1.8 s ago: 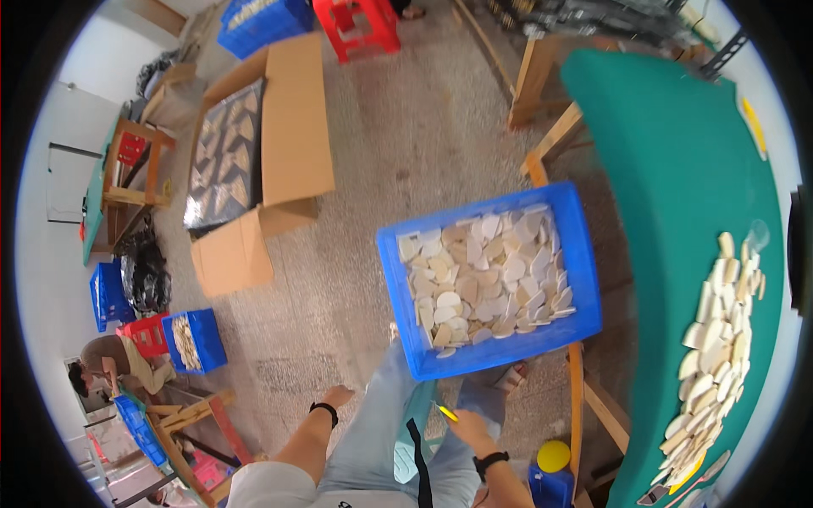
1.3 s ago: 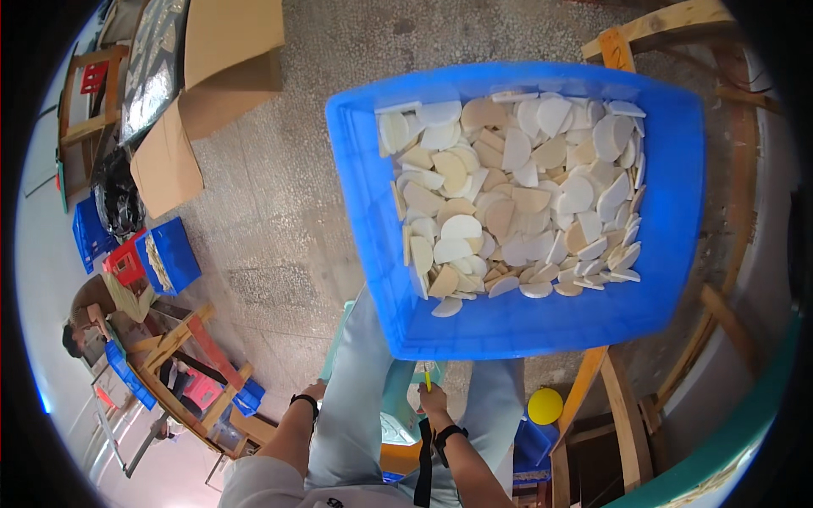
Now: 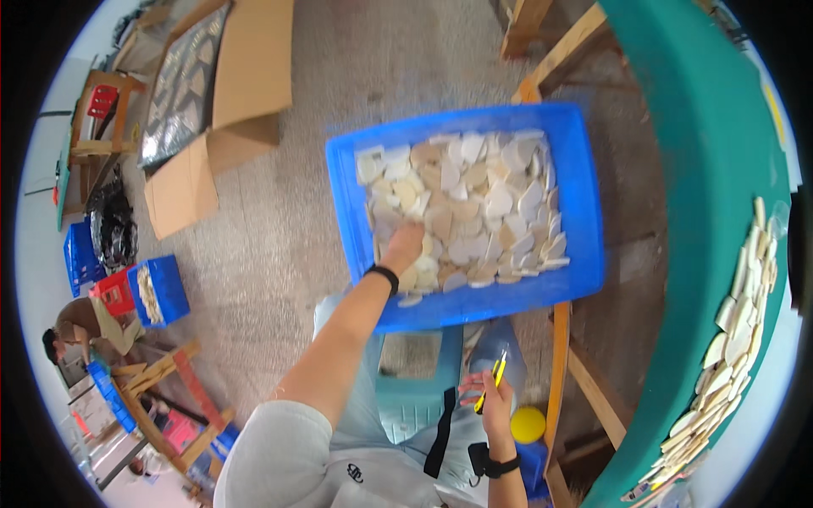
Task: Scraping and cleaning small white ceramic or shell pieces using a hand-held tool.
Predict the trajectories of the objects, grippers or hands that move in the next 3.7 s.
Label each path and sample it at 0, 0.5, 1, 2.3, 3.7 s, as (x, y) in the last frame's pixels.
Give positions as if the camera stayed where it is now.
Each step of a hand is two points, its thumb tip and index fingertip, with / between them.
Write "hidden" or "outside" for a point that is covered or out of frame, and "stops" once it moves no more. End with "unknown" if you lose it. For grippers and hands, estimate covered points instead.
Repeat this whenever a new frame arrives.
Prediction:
yellow utility knife: (492, 381) (466, 430) hidden (496, 505) (483, 471)
white half-round piece: (414, 237) (388, 384) (358, 413) (369, 480) hidden
left hand: (419, 245)/(419, 232) (400, 370)/(409, 371) (371, 406)/(369, 409) (352, 458)/(376, 480) (433, 482)/(444, 465)
right hand: (489, 371)/(476, 376) (455, 429)/(445, 424) (483, 459)/(479, 456) (492, 499)/(487, 501) (454, 464)/(456, 461)

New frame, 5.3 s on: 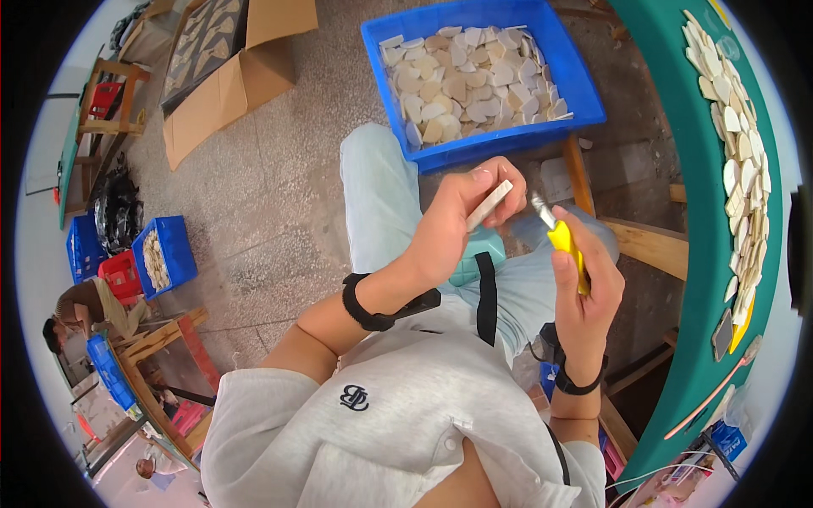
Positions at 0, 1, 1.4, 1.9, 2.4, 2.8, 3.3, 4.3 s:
yellow utility knife: (564, 244) (538, 252) (529, 252) (598, 235) (535, 255) (530, 255) (525, 253) (521, 261)
white half-round piece: (489, 204) (503, 214) (493, 219) (471, 232) (478, 231) (485, 228) (479, 229) (473, 232)
left hand: (495, 171)/(507, 209) (525, 236)/(513, 219) (517, 235)/(502, 228) (465, 182)/(483, 235) (514, 244)/(499, 234) (515, 237)/(493, 233) (509, 230)/(489, 234) (506, 239)/(482, 241)
right hand: (553, 250)/(564, 212) (532, 270)/(545, 228) (525, 270)/(539, 229) (589, 239)/(600, 205) (527, 272)/(543, 230) (524, 272)/(538, 232) (521, 269)/(533, 231) (515, 276)/(528, 238)

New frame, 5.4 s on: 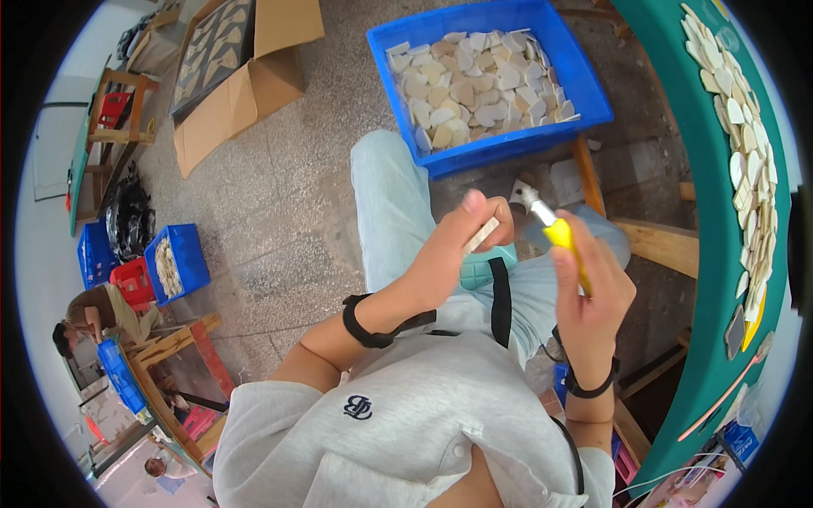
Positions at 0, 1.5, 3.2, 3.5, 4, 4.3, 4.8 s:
yellow utility knife: (560, 237) (729, 240) (634, 250) (640, 221) (583, 212) (595, 231) (575, 246)
tan half-round piece: hidden hidden (454, 140) (466, 133) (548, 186) (555, 195) (527, 217)
left hand: (485, 194)/(487, 249) (554, 193)/(557, 169) (446, 140)/(440, 125) (473, 138)/(469, 127) (549, 194)/(552, 174) (557, 206)/(556, 163) (546, 249)/(545, 209)
right hand: (553, 249)/(566, 216) (724, 233)/(722, 222) (617, 247)/(613, 238) (625, 217)/(620, 208) (562, 212)/(567, 199) (557, 217)/(566, 213) (565, 254)/(572, 226)

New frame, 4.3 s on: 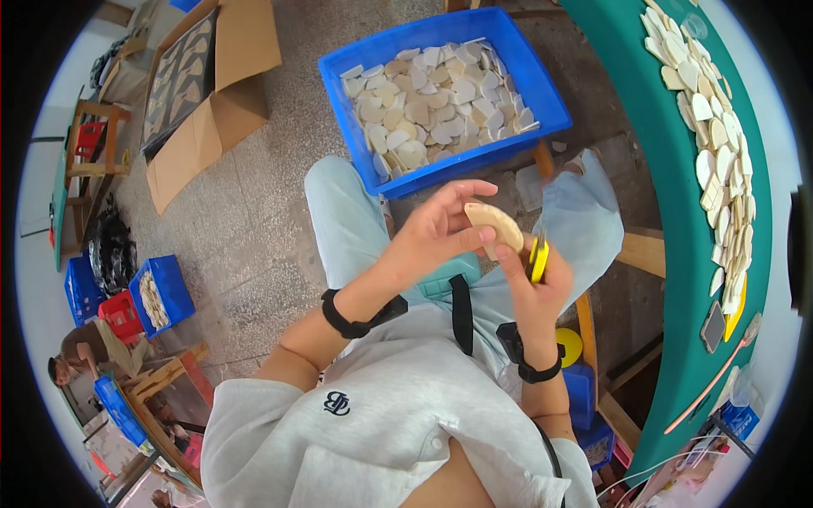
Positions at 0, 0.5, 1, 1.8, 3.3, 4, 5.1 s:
yellow utility knife: (539, 259) (512, 281) (506, 289) (533, 250) (518, 272) (493, 289) (487, 285)
tan half-round piece: (494, 229) (460, 260) (455, 267) (442, 264) (430, 254) (441, 272) (437, 260)
left hand: (493, 242)/(494, 195) (480, 289)/(477, 250) (487, 291)/(469, 264) (460, 238)/(470, 265) (424, 214)/(446, 266) (477, 279)/(453, 271) (462, 266)/(451, 266)
right hand: (498, 250)/(508, 244) (502, 290)/(509, 262) (490, 299)/(505, 266) (521, 261)/(530, 240) (511, 280)/(509, 264) (490, 303)/(502, 268) (481, 298)/(494, 264)

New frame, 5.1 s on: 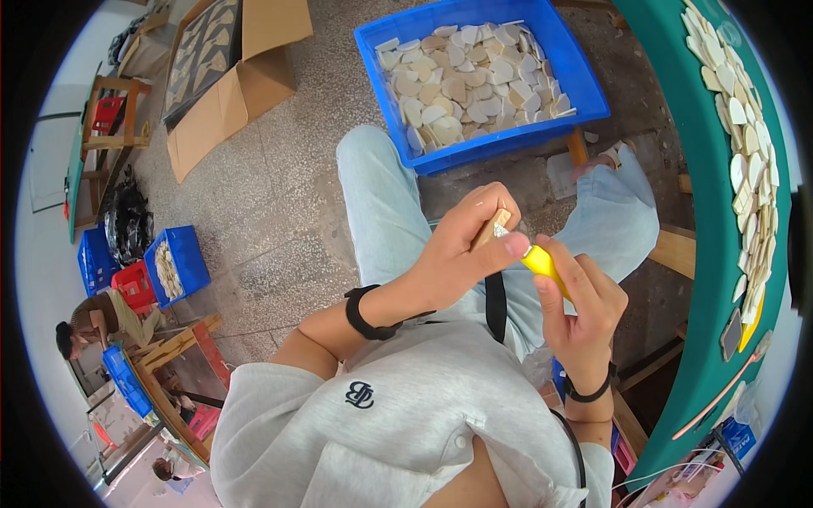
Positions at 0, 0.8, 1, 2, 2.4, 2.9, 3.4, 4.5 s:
yellow utility knife: (539, 262) (540, 260) (535, 242) (614, 272) (595, 280) (588, 270) (609, 244) (635, 210)
tan half-round piece: (492, 230) (485, 240) (483, 229) (564, 234) (557, 246) (545, 242) hidden hidden
left hand: (522, 237)/(503, 238) (528, 249)/(493, 236) (527, 236)/(490, 238) (570, 254)/(555, 246) (581, 269)/(566, 247) (581, 256)/(552, 243) (554, 220)/(539, 237) (423, 98)/(425, 70)
right hand: (531, 275)/(548, 240) (537, 277)/(550, 241) (538, 258)/(550, 227) (602, 284)/(613, 258) (582, 294)/(607, 265) (580, 286)/(604, 256) (598, 258)/(602, 236) (633, 210)/(642, 191)

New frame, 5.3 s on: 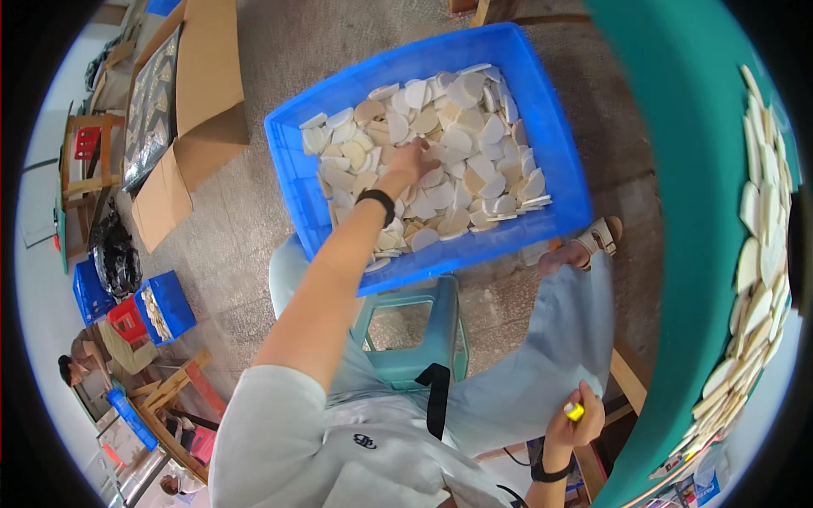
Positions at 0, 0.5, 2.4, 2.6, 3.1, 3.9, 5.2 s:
yellow utility knife: (574, 411) (572, 401) (605, 414) (616, 355) (607, 342) (493, 474) (454, 501)
cream half-round piece with lines: hidden (380, 454) (569, 380) (583, 326) (576, 323) (453, 452) (414, 475)
white fan-shaped piece: hidden hidden hidden hidden hidden (338, 443) (365, 484)
left hand: (434, 166)/(426, 149) (367, 455)/(436, 448) (415, 336)/(426, 287) (349, 202)/(333, 174) (372, 215)/(374, 207) (313, 439)/(334, 427) (346, 481)/(374, 469)
right hand: (578, 388)/(586, 383) (567, 392)/(578, 385) (565, 405)/(560, 398) (587, 348)/(582, 343) (581, 338)/(577, 337) (459, 470)/(464, 457) (419, 493)/(416, 470)

